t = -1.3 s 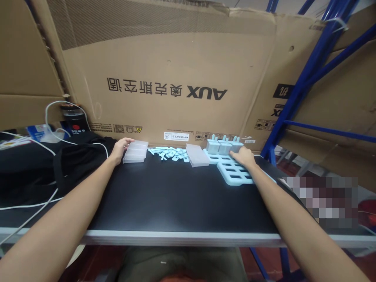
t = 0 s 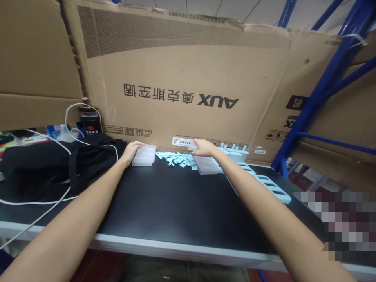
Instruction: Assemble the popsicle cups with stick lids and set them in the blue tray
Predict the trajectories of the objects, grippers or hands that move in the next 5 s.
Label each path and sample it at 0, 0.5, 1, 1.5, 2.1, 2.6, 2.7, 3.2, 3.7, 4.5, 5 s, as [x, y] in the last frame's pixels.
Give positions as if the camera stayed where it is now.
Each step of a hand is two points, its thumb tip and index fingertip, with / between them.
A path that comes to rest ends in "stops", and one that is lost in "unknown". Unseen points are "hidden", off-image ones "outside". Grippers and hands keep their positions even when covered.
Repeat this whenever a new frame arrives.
translucent popsicle cup: [193, 146] [184, 149] [180, 142] [178, 143] [185, 139] [200, 152] [201, 152] [201, 152] hidden hidden hidden
translucent popsicle cup: [233, 158] [233, 158] [233, 158] [233, 158] [233, 158] [233, 158] [233, 158] [233, 158] [234, 157] [198, 139] [188, 143]
right hand: [192, 153]/[194, 145] [190, 156]/[183, 149] [185, 145]/[182, 139] [174, 149]/[179, 141] [183, 143]/[184, 136] [202, 152]/[199, 149] [207, 148]/[204, 146] [229, 163]/[235, 162] [229, 160]/[238, 159] [194, 143]/[200, 137] [182, 144]/[189, 135]

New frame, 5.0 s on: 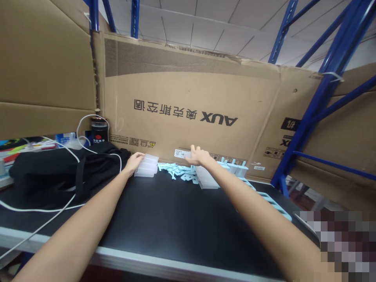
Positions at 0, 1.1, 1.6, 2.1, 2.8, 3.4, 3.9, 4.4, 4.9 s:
translucent popsicle cup: [190, 156] [201, 165] [201, 165] hidden hidden hidden hidden hidden hidden
translucent popsicle cup: [222, 170] [222, 170] [222, 170] [223, 167] [187, 156] [201, 166] [203, 166] hidden hidden
translucent popsicle cup: hidden [241, 171] [241, 171] [241, 171] [241, 171] hidden hidden [240, 171] [249, 163]
right hand: [184, 157]/[191, 149] [191, 148]/[193, 143] [217, 168]/[222, 172] [219, 166]/[227, 165] [181, 161]/[188, 152] [202, 170]/[200, 162] [215, 163]/[215, 156] [234, 173]/[242, 170] [241, 164]/[254, 164]

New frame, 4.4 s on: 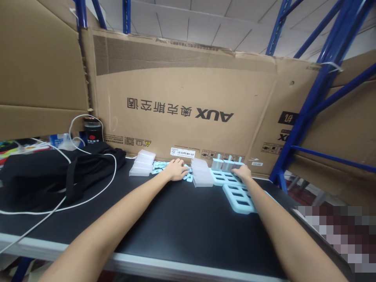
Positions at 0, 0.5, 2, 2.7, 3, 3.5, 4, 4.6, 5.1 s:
translucent popsicle cup: [237, 167] [246, 159] [200, 166] [200, 164] hidden hidden hidden hidden hidden
translucent popsicle cup: [227, 166] [227, 166] [227, 166] [227, 166] [232, 164] [224, 148] [189, 150] [175, 154] [175, 156]
left hand: [188, 171]/[189, 169] [184, 171]/[181, 169] [179, 186]/[178, 181] [179, 186]/[178, 182] [180, 187]/[179, 183] [179, 186]/[179, 184] [179, 186]/[178, 185] [165, 161]/[166, 163] [141, 151]/[143, 151]
right hand: [232, 169]/[239, 166] [238, 160]/[251, 159] [202, 174]/[201, 165] [225, 169]/[230, 167] [225, 167]/[233, 167] [220, 151]/[227, 147] [183, 155]/[189, 146] [172, 164]/[178, 157] [176, 165]/[178, 157]

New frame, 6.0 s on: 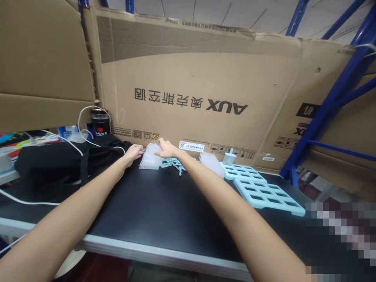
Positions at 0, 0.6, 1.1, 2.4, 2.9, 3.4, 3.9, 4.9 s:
translucent popsicle cup: [229, 159] [229, 159] [229, 159] [230, 158] [236, 149] [208, 147] [199, 150] hidden
left hand: [144, 147]/[144, 148] [146, 152]/[139, 149] [150, 160]/[143, 157] [145, 164]/[138, 153] unknown
right hand: [154, 154]/[157, 144] [165, 150]/[166, 144] [154, 156]/[155, 151] [224, 160]/[231, 162] [228, 150]/[238, 150] [202, 149]/[209, 144] [193, 151]/[201, 142] [182, 165]/[181, 150]

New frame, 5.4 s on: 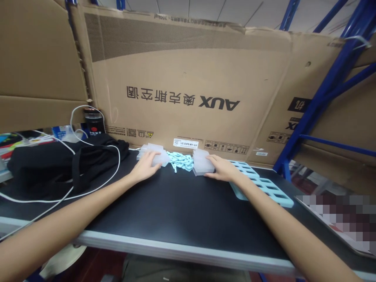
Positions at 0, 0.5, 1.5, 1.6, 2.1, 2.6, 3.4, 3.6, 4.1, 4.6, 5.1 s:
stack of translucent cups: [203, 162] [194, 158] [201, 161] [200, 159] hidden hidden [208, 159] stops
translucent popsicle cup: hidden [190, 177] [190, 177] [190, 177] [190, 177] [190, 177] [185, 162] [188, 171] [187, 180] stops
translucent popsicle cup: hidden hidden [199, 167] [199, 167] [199, 167] [199, 167] [203, 166] [207, 170] [212, 179] stops
translucent popsicle cup: hidden hidden hidden hidden hidden hidden hidden hidden [235, 169] [229, 166] [214, 168]
left hand: [162, 164]/[161, 154] [184, 180]/[182, 166] [191, 182]/[190, 176] [191, 183]/[190, 174] [191, 183]/[191, 172] [193, 182]/[195, 172] [191, 169]/[189, 158] [194, 171]/[192, 162] [198, 169]/[197, 165] [196, 168]/[194, 169] [196, 166]/[195, 167]
right hand: [207, 174]/[205, 158] [199, 163]/[198, 147] [196, 151]/[195, 140] [193, 156]/[188, 146] [195, 164]/[189, 155] [194, 161]/[191, 151] [208, 173]/[206, 167] [209, 174]/[209, 168] [235, 176]/[241, 170] [231, 174]/[237, 167] [213, 174]/[220, 170]

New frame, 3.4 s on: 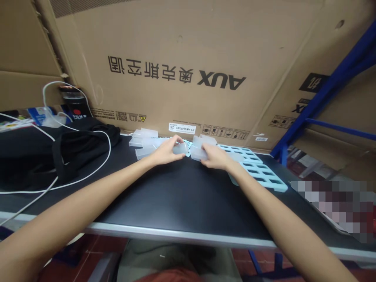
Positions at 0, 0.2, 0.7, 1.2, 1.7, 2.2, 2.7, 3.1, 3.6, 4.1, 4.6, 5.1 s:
translucent popsicle cup: [180, 149] [183, 158] [182, 167] [182, 167] [182, 167] [182, 167] [182, 167] [182, 167] [182, 167] hidden hidden hidden
translucent popsicle cup: [199, 154] [203, 159] [208, 168] stops
translucent popsicle cup: hidden hidden [233, 155] [227, 153] [211, 154] [212, 148] [205, 150] [205, 147] [205, 138] [186, 176] [192, 177] [192, 174]
light blue cup lid: hidden hidden hidden hidden hidden [179, 142] [191, 146] [193, 139] [197, 129] [189, 167] [195, 168] [194, 166]
light blue popsicle stick: hidden hidden hidden hidden hidden hidden hidden hidden hidden hidden [183, 137] [195, 157]
left hand: [186, 156]/[184, 144] [189, 158]/[187, 149] [195, 155]/[193, 151] [192, 155]/[190, 155] [192, 152]/[191, 153] [185, 146]/[184, 147] [195, 155]/[194, 144] [195, 146]/[194, 136] [201, 139]/[199, 128] [185, 175]/[185, 163] [190, 179]/[188, 167] [191, 177]/[188, 164]
right hand: [204, 160]/[203, 153] [206, 161]/[206, 155] [232, 162]/[238, 156] [228, 161]/[235, 153] [210, 161]/[217, 156] [213, 151]/[216, 147] [207, 158]/[203, 151] [204, 154]/[202, 145] [207, 137]/[206, 135] [174, 153]/[179, 151] [184, 145]/[186, 145] [197, 164]/[196, 158]

